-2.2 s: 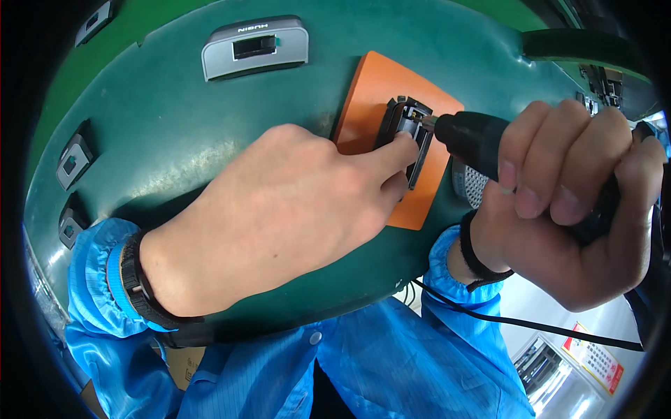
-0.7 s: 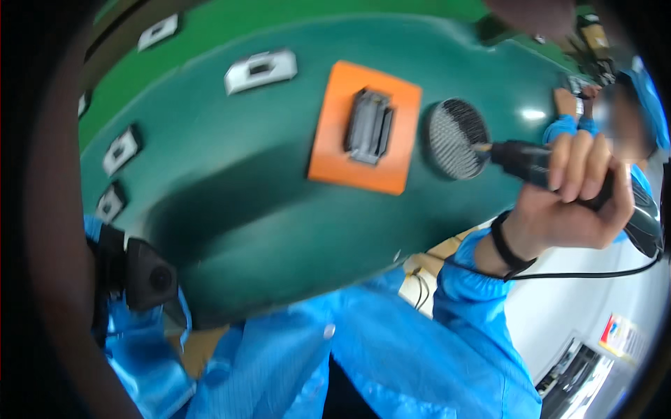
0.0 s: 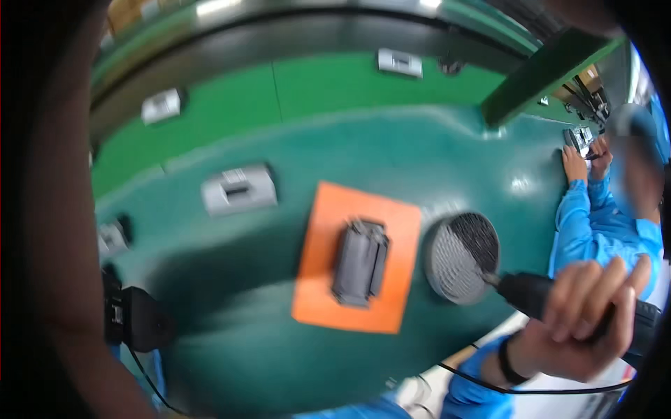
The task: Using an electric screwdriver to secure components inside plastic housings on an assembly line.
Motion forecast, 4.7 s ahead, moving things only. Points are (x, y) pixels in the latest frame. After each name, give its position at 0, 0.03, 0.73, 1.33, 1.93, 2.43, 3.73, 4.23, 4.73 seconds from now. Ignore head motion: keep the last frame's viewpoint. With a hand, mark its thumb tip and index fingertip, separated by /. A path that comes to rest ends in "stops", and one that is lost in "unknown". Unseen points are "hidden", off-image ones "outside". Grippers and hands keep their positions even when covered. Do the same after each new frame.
black electric screwdriver: (571, 308) (571, 293) (521, 306) (500, 334) (510, 312) (512, 309) (552, 328) (413, 374) (396, 365)
left hand: (196, 210)/(204, 26) (211, 195)/(222, 18) (299, 359)/(309, 308) (280, 344)/(315, 311) (295, 326)/(324, 301) (313, 328)/(334, 319) (284, 352)/(312, 317) (313, 346)/(313, 322) (313, 345)/(309, 326)
right hand: (628, 309)/(637, 270) (624, 275)/(621, 260) (558, 283)/(555, 289) (548, 316)/(539, 328) (554, 297)/(547, 301) (558, 299)/(548, 296) (621, 315)/(602, 320) (490, 402)/(467, 394) (459, 389)/(431, 364)

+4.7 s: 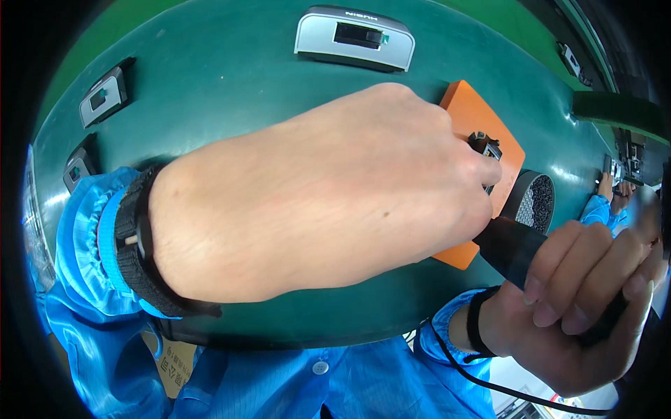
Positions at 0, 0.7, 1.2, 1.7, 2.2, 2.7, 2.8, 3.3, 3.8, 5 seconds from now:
black electric screwdriver: (561, 274) (587, 274) (605, 307) (605, 280) (603, 282) (602, 310) (602, 291) (611, 289) (598, 262) (608, 191)
black and silver plastic housing: (483, 162) (483, 162) (519, 257) outside outside hidden hidden hidden hidden hidden
black and silver plastic housing: hidden hidden hidden hidden outside (469, 125) (455, 197) (445, 178) stops
left hand: (419, 231)/(436, 205) (401, 210)/(414, 189) (588, 239)/(572, 211) unknown
right hand: (616, 303)/(626, 272) (652, 293)/(638, 291) (633, 308)/(621, 308) (633, 254)/(621, 263) (614, 248)/(604, 253) (629, 292)/(616, 294) (632, 285)/(618, 287) (641, 293)/(629, 294) (638, 260)/(626, 264) unknown

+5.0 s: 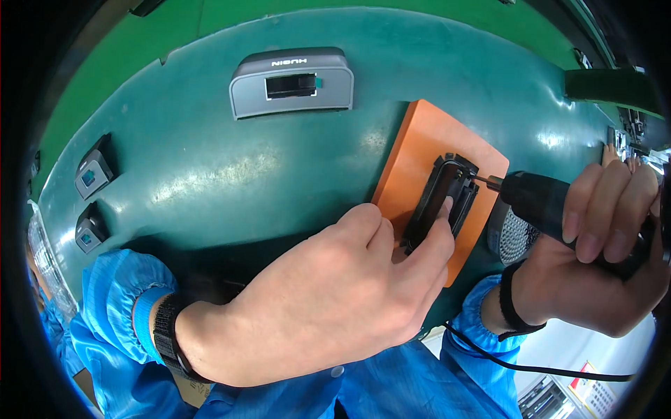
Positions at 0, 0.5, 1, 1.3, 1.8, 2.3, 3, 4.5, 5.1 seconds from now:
black electric screwdriver: (592, 218) (582, 237) (579, 227) (607, 240) (604, 240) (608, 233) (583, 237) (607, 264) (599, 255)
left hand: (381, 249)/(384, 249) (380, 256)/(383, 246) (378, 253)/(389, 243) (378, 256)/(389, 248) (366, 265)/(388, 243) (370, 257)/(390, 241) (368, 265)/(383, 250) (349, 279)/(392, 234) (344, 281)/(389, 231)
right hand: (658, 246)/(627, 235) (651, 270)/(616, 254) (650, 255)/(614, 239) unknown

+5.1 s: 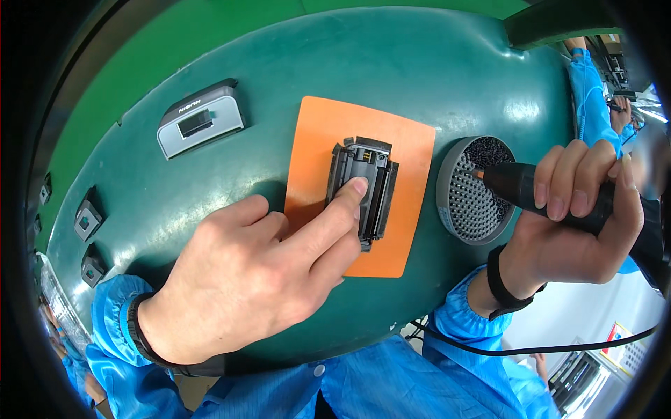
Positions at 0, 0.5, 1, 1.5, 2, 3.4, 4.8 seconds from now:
black electric screwdriver: (577, 199) (578, 202) (600, 262) (511, 269) (457, 313) (574, 216) (438, 316)
left hand: (299, 279)/(325, 223) (306, 278)/(330, 219) (311, 273)/(344, 222) (314, 259)/(329, 219) (320, 252)/(325, 230) (307, 279)/(336, 212) (326, 263)/(341, 220)
right hand: (630, 182)/(615, 181) (629, 184)/(607, 195) unknown

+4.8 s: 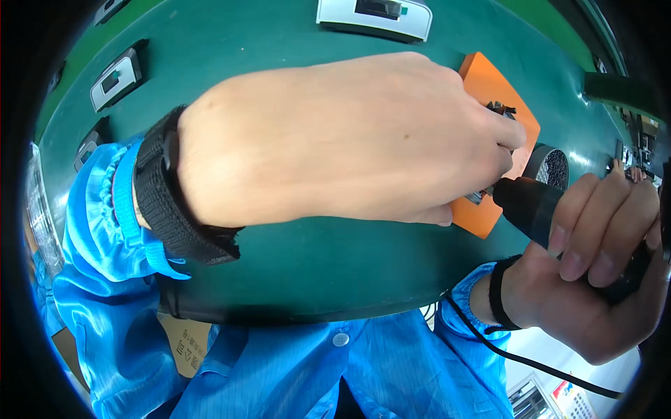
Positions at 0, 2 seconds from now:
black electric screwdriver: (582, 233) (578, 215)
left hand: (428, 199)/(460, 161) outside
right hand: (657, 265)/(637, 242) (612, 212)/(606, 213)

